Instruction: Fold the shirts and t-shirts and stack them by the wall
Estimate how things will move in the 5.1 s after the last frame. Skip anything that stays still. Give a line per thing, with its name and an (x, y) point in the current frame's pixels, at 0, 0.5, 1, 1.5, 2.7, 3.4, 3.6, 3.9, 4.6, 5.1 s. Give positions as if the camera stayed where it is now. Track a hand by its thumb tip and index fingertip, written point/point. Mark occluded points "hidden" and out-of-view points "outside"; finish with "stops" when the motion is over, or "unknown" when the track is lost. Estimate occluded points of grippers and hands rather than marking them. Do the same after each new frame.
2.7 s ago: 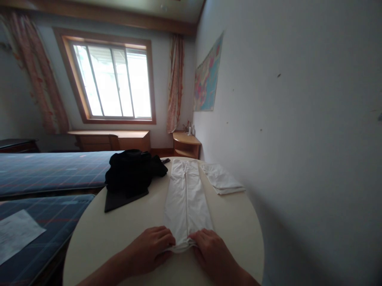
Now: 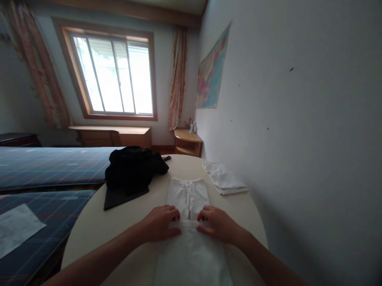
white shirt: (190, 232) (191, 229) (191, 219) (190, 212) (190, 221) (189, 226) (189, 227) (190, 227) (190, 219) (191, 223)
left hand: (177, 232)/(179, 221) (173, 230)/(178, 226) (177, 192)/(179, 192) (178, 174)/(180, 173) (180, 189)/(180, 182) (170, 190)/(169, 188) (170, 192)/(169, 189) (170, 191)/(170, 189) (173, 178)/(173, 177) (173, 182)/(174, 176)
right hand: (199, 228)/(199, 223) (204, 232)/(203, 224) (206, 193)/(205, 194) (197, 174)/(196, 174) (184, 193)/(185, 184) (203, 192)/(204, 189) (203, 192)/(204, 189) (202, 192)/(205, 191) (206, 177)/(206, 176) (202, 182)/(199, 178)

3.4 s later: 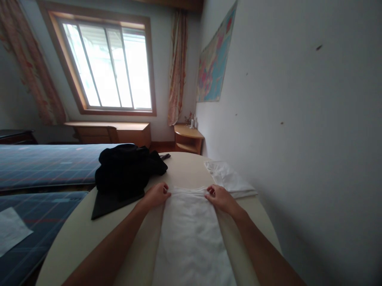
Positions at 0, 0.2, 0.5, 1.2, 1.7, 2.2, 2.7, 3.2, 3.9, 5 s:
white shirt: (191, 235) (191, 236) (192, 237) (192, 229) (192, 232) (194, 229) (193, 213) (187, 191) (187, 191) (185, 194)
left hand: (169, 194)/(167, 190) (169, 195)/(168, 191) (169, 195)/(169, 192) (172, 180)/(172, 179) (172, 185)/(173, 177) (174, 192)/(172, 182) (183, 198)/(185, 190) (171, 187)/(169, 187) (170, 204)/(167, 200) (178, 220)/(184, 218)
right hand: (206, 195)/(207, 192) (206, 196)/(208, 192) (206, 196)/(208, 194) (210, 180)/(210, 178) (205, 185)/(202, 179) (192, 196)/(192, 187) (200, 190)/(204, 194) (197, 195)/(197, 187) (209, 206)/(205, 199) (195, 229)/(188, 220)

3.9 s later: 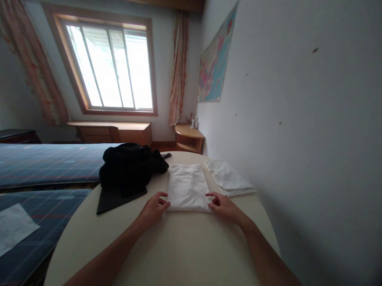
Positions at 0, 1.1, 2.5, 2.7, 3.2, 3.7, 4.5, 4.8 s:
white shirt: (188, 188) (186, 191) (190, 237) (189, 237) (188, 222) (190, 217) (187, 231) (188, 218)
left hand: (171, 201)/(168, 196) (178, 215)/(184, 213) (165, 200)/(165, 190) (165, 199)/(163, 196) (172, 178)/(169, 178) (174, 182)/(172, 183) (161, 240)/(158, 235) (163, 233)/(164, 228)
right hand: (209, 203)/(205, 196) (195, 224)/(188, 215) (200, 197)/(200, 190) (204, 194)/(204, 192) (206, 176)/(206, 174) (212, 185)/(211, 181) (228, 265)/(221, 254) (226, 237)/(217, 230)

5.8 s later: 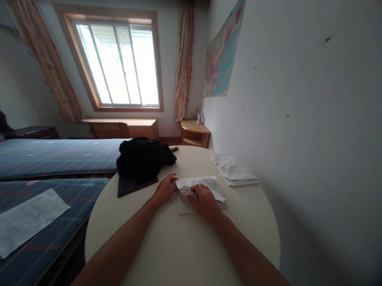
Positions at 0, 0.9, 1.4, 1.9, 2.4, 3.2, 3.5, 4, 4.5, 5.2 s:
white shirt: (201, 194) (199, 198) (200, 201) (201, 198) (199, 206) (203, 219) (214, 198) (222, 165) (231, 168) (235, 168)
left hand: (178, 186)/(178, 175) (175, 185)/(180, 183) (176, 184)/(178, 185) (184, 186)/(188, 180) (188, 196)/(190, 185) (186, 186)/(185, 181) (182, 186)/(183, 181) (184, 192)/(183, 182) stops
right hand: (190, 195)/(190, 193) (219, 186)/(214, 178) (219, 185)/(214, 184) (215, 181)/(209, 178) (198, 199)/(202, 192) (202, 196)/(203, 196) (215, 179)/(215, 177) (221, 151)/(223, 149) (231, 158)/(236, 157) (205, 171)/(208, 167)

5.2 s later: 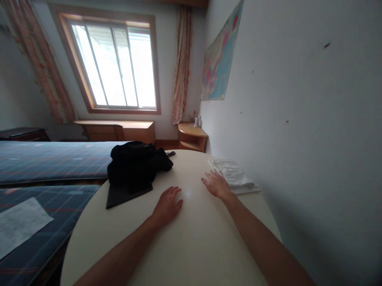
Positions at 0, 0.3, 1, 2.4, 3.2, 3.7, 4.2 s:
black t-shirt with red print: (143, 160) (143, 160) (143, 160) (191, 197) (187, 208) stops
left hand: (180, 200)/(181, 191) (173, 191)/(174, 181) (150, 177)/(146, 165) (190, 230)/(199, 215) (172, 193)/(170, 174) (161, 196)/(165, 196) (177, 232)/(176, 235)
right hand: (203, 178)/(206, 174) (196, 195)/(199, 186) (198, 197)/(199, 187) (210, 180)/(207, 174) (197, 209)/(195, 206) (189, 224)/(187, 231) (203, 199)/(202, 195)

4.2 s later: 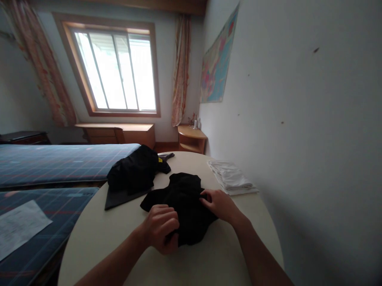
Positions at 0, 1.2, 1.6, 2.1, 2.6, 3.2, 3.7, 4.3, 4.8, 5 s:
black t-shirt with red print: (184, 207) (189, 225) (189, 226) (189, 237) (181, 231) (177, 213) (173, 213) (177, 221) (173, 217) (174, 217)
left hand: (174, 231)/(172, 234) (180, 206)/(182, 207) (183, 211)/(184, 190) (183, 211)/(176, 215) (173, 205)/(172, 200) (149, 182)/(150, 180) (156, 186)/(156, 183) (153, 181)/(154, 180) (164, 194)/(166, 181) (168, 206)/(172, 200)
right hand: (200, 199)/(200, 196) (197, 228)/(190, 192) (198, 231)/(190, 196) (202, 238)/(188, 203) (203, 208)/(199, 203) (226, 176)/(223, 174) (203, 195)/(207, 177) (213, 183)/(214, 184) (205, 208)/(202, 193) (207, 200)/(205, 197)

